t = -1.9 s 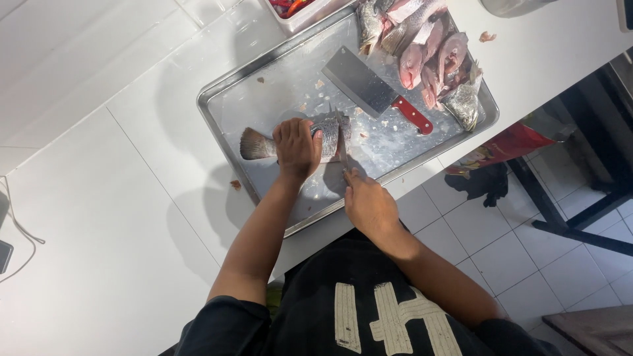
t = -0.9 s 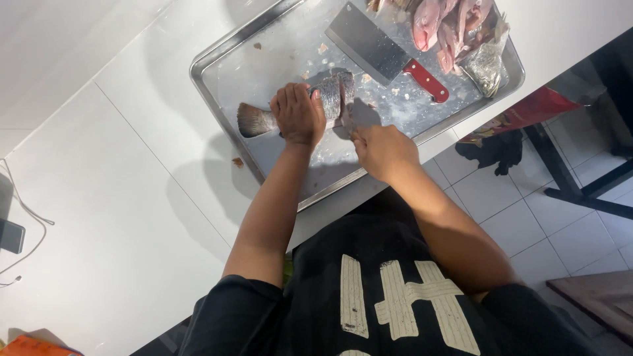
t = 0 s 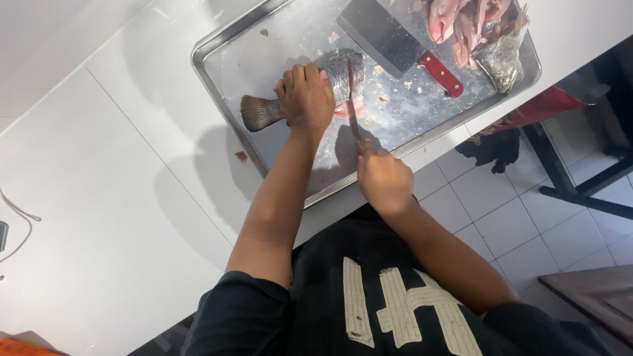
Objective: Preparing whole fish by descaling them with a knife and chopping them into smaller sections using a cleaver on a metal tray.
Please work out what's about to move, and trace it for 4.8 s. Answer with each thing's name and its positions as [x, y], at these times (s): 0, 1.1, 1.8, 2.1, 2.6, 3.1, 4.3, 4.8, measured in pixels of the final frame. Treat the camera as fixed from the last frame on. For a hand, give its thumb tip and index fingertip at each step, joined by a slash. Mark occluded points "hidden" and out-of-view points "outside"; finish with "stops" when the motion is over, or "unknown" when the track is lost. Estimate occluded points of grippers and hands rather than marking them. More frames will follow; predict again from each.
wooden-handled knife: [353, 114] [349, 106] [352, 115] [349, 115] [356, 88] [347, 98] [341, 131] [337, 121]
headless fish body with tail: [307, 95] [305, 91] [300, 73] [298, 65] [291, 80] [294, 80] [289, 84] [287, 86]
left hand: [321, 75]/[316, 76] [318, 70]/[314, 72] [309, 42]/[307, 48] [306, 34]/[307, 42] [303, 68]/[297, 68] [305, 72]/[300, 71] [299, 74]/[295, 73] [295, 78]/[292, 80]
right hand: [362, 160]/[368, 141] [357, 149]/[364, 135] [366, 154]/[368, 144] [369, 160]/[366, 153] [370, 125]/[366, 118] [362, 123]/[362, 116] [353, 162]/[348, 153] [348, 151]/[346, 142]

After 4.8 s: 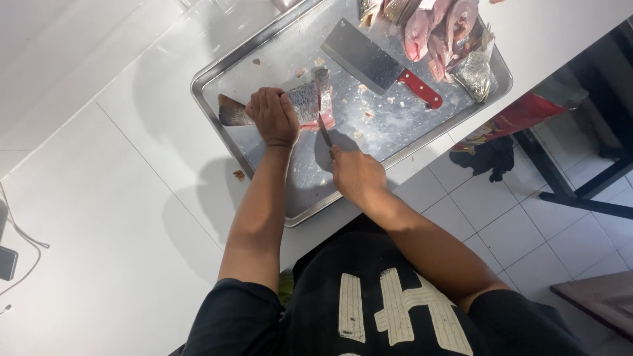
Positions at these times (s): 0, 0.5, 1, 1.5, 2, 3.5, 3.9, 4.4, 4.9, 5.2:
wooden-handled knife: [325, 133] [316, 133] [310, 117] [309, 118] [331, 125] [372, 134] [369, 108] [386, 118] [397, 118] [399, 132]
headless fish body with tail: [278, 105] [261, 105] [261, 112] [258, 109] [259, 114] stops
left hand: [285, 97]/[283, 99] [250, 81]/[254, 91] [261, 89]/[261, 98] [247, 84]/[247, 96] [253, 91]/[234, 83] [354, 123]/[345, 108] [373, 113]/[357, 113] [385, 122]/[382, 115] [289, 155]/[271, 146] [289, 159]/[272, 152]
right hand: [338, 161]/[336, 153] [336, 169]/[334, 161] [327, 146]/[325, 138] [328, 146]/[326, 144] [351, 157]/[350, 152] [404, 158]/[398, 145] [392, 135]/[388, 119] [380, 115]/[385, 114] [404, 107]/[406, 110] [393, 142]/[401, 138]

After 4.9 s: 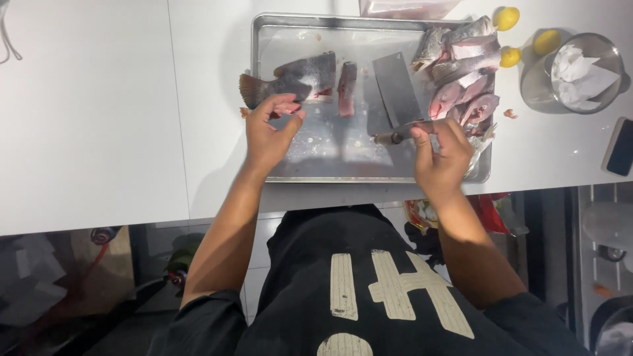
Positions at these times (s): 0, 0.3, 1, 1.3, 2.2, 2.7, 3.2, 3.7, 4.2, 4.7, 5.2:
wooden-handled knife: [405, 132] [401, 143] [419, 142] [424, 148] [422, 200] [490, 243] [508, 233] [399, 171] [377, 136] [325, 106] [325, 105]
headless fish body with tail: [293, 81] [293, 81] [293, 81] [293, 81] [293, 81] [293, 81] [293, 81] [293, 81] [290, 81] [288, 95] [287, 95]
left hand: [304, 115]/[295, 98] [302, 117]/[292, 103] [314, 127]/[311, 116] [338, 151]/[342, 148] [300, 148]/[299, 143] [409, 265]/[409, 245] [444, 271]/[439, 256] [305, 104]/[294, 86] [318, 101]/[316, 64] [320, 113]/[314, 74] [319, 108]/[319, 79]
right hand: [416, 125]/[415, 130] [393, 147]/[398, 150] [435, 135]/[429, 145] [448, 137]/[437, 151] [426, 200]/[423, 208] [516, 240]/[506, 243] [463, 280]/[451, 278] [376, 208]/[385, 194] [361, 167]/[362, 167] [320, 135]/[327, 146] [318, 136]/[326, 149]

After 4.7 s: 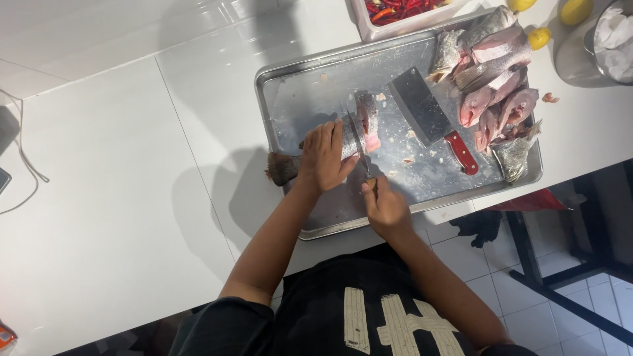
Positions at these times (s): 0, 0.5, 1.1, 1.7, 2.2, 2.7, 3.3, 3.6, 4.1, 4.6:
wooden-handled knife: [361, 153] [360, 151] [360, 138] [357, 137] [384, 158] [395, 177] [381, 196] [386, 200] [393, 169] [373, 151]
right hand: [363, 185]/[372, 192] [361, 186]/[371, 194] [364, 191]/[371, 158] [362, 186]/[368, 149] [376, 193]/[397, 164] [383, 198]/[396, 181] [393, 197]/[421, 210] [398, 195]/[423, 212] [392, 201]/[412, 199] [379, 194]/[383, 162]

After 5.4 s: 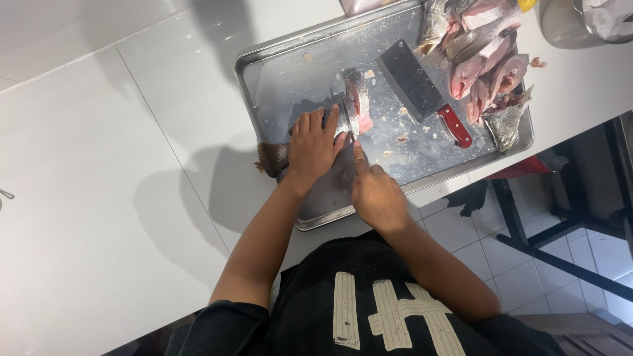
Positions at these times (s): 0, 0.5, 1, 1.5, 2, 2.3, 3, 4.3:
wooden-handled knife: [352, 131] [352, 129] [346, 119] [354, 128] [354, 130] [356, 130] [353, 115] [360, 116]
left hand: [347, 133]/[334, 108] [346, 132]/[333, 107] [344, 132]/[335, 111] [350, 126]/[335, 107] [341, 114]/[330, 102] [341, 113]/[329, 99] [344, 116]/[329, 99] [347, 124]/[338, 107]
right hand: [358, 180]/[357, 147] [361, 173]/[358, 143] [351, 152]/[349, 125] [356, 171]/[357, 141] [357, 177]/[360, 148] [362, 174]/[362, 143] [362, 147]/[356, 125] [377, 148]/[363, 122]

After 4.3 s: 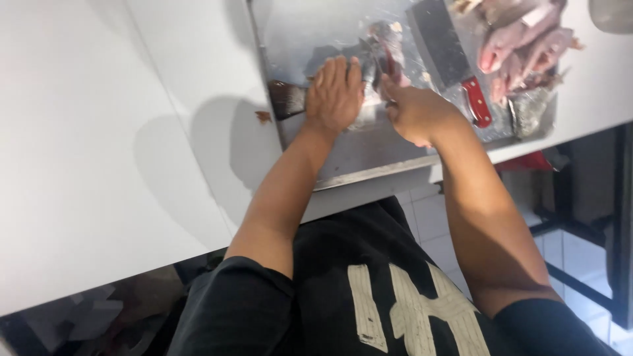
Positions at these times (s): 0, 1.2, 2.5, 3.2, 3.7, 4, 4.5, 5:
wooden-handled knife: [382, 69] [395, 86] [382, 88] [367, 93] [366, 90] [360, 70] [363, 74] [357, 57]
left hand: [360, 82]/[354, 59] [362, 105]/[358, 80] [345, 72]/[335, 51] [351, 75]/[335, 60] [351, 75]/[334, 64] [352, 70]/[335, 67] [353, 68]/[337, 64] [356, 67]/[339, 66]
right hand: [396, 108]/[382, 78] [407, 125]/[399, 102] [394, 145]/[388, 105] [383, 136]/[373, 105] [381, 135]/[373, 101] [374, 118]/[367, 87] [379, 122]/[370, 91] [368, 104]/[362, 73]

